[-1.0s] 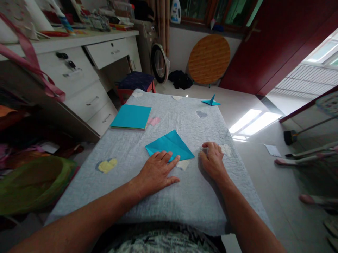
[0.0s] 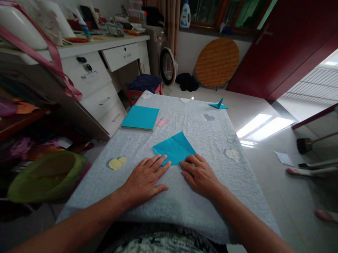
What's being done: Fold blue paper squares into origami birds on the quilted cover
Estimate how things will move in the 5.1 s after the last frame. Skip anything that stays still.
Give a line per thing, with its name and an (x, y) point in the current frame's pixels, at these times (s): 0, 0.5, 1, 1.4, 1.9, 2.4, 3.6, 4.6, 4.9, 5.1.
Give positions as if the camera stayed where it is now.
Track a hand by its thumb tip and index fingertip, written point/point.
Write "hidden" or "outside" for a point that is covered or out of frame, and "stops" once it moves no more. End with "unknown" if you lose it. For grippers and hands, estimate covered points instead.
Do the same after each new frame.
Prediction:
left hand: (167, 187)/(171, 165) (166, 187)/(170, 166) (159, 185)/(161, 170) (159, 177)/(160, 171) (159, 173)/(169, 146) (166, 162)/(167, 164) (173, 170)/(172, 171) (167, 156)/(170, 149) stops
right hand: (183, 171)/(180, 168) (174, 184)/(172, 164) (196, 176)/(193, 165) (193, 162)/(191, 160) (187, 162)/(182, 162) (193, 160)/(189, 156) (195, 163)/(188, 161) (193, 159)/(193, 164) stops

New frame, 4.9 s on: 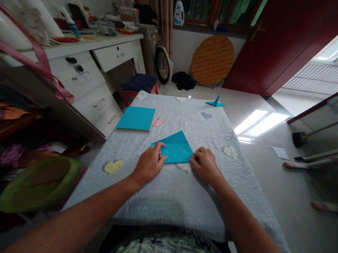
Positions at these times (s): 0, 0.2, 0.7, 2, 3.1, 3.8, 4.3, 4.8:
left hand: (164, 156)/(165, 149) (164, 156)/(165, 148) (165, 155)/(166, 148) (179, 184)/(183, 163) (186, 190)/(189, 164) (185, 187)/(188, 163) (185, 187)/(188, 163) (184, 187)/(185, 164)
right hand: (191, 159)/(192, 163) (192, 159)/(192, 164) (192, 159)/(193, 164) (193, 160)/(193, 163) (195, 159)/(195, 162) (198, 160)/(198, 161) (206, 159)/(201, 156) (188, 162)/(182, 166)

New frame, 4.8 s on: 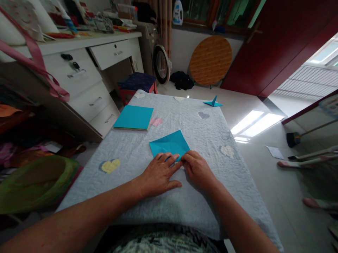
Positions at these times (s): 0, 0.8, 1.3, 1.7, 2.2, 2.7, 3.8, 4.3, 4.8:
left hand: (181, 185)/(182, 163) (159, 183)/(159, 164) (158, 181)/(159, 165) (155, 168)/(158, 150) (161, 167)/(165, 146) (161, 153)/(160, 152) (164, 165)/(165, 167) (162, 157)/(166, 158) (163, 157)/(171, 154)
right hand: (186, 161)/(180, 164) (165, 180)/(166, 161) (194, 175)/(192, 165) (188, 160)/(187, 156) (180, 158)/(176, 158) (182, 153)/(180, 151) (190, 157)/(186, 158) (191, 156)/(188, 153) (190, 160)/(186, 157)

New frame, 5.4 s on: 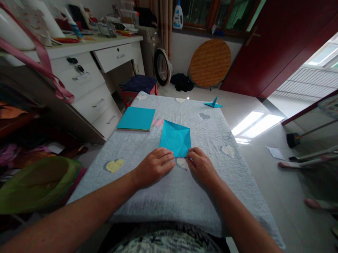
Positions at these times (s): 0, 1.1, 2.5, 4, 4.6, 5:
creased blue origami paper: (175, 138) (174, 141) (175, 146) stops
left hand: (171, 165)/(174, 165) (166, 153)/(168, 154) (165, 156)/(161, 157) (162, 152)/(159, 157) (162, 152)/(159, 157) (162, 151)/(163, 146)
right hand: (188, 159)/(185, 161) (188, 158)/(185, 157) (191, 158)/(191, 161) stops

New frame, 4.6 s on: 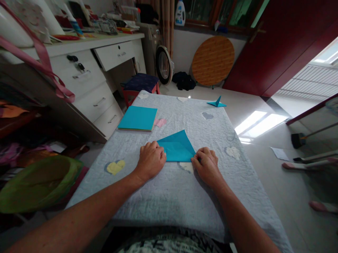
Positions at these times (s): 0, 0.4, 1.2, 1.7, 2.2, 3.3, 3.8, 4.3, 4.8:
left hand: (164, 153)/(162, 158) (164, 152)/(166, 147) (179, 182)/(183, 162) (179, 180)/(184, 162) (181, 185)/(186, 163) (178, 183)/(183, 163) (161, 181)/(164, 164) (161, 180)/(165, 164) (159, 176)/(161, 165)
right hand: (194, 158)/(195, 163) (193, 158)/(195, 164) (193, 159)/(195, 164) (197, 161)/(196, 163) (203, 159)/(202, 163) (200, 159)/(202, 153) (205, 159)/(204, 152) (165, 186)/(166, 166) (191, 183)/(190, 164)

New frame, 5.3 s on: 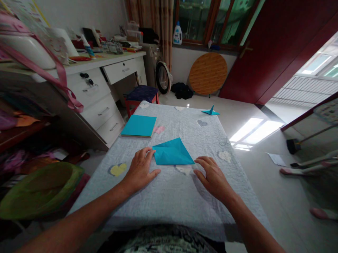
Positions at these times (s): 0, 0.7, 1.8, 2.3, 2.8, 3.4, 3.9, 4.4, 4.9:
creased blue origami paper: (174, 153) (176, 153) (173, 161) (175, 161) (176, 162) (179, 159) (176, 160) (175, 165) (176, 157)
left hand: (158, 167)/(157, 153) (169, 159)/(172, 159) (161, 161)/(171, 155) (155, 164)/(169, 145) (165, 163)/(171, 145) (168, 165)/(178, 154) (168, 161)/(170, 161) (162, 169)/(174, 164) (168, 160)/(167, 163)
right hand: (196, 169)/(193, 163) (191, 161)/(186, 161) (179, 169)/(177, 158) (190, 170)/(189, 149) (189, 164)/(192, 146) (197, 156)/(194, 152) (183, 170)/(183, 149) (185, 174)/(174, 163) (187, 164)/(183, 164)

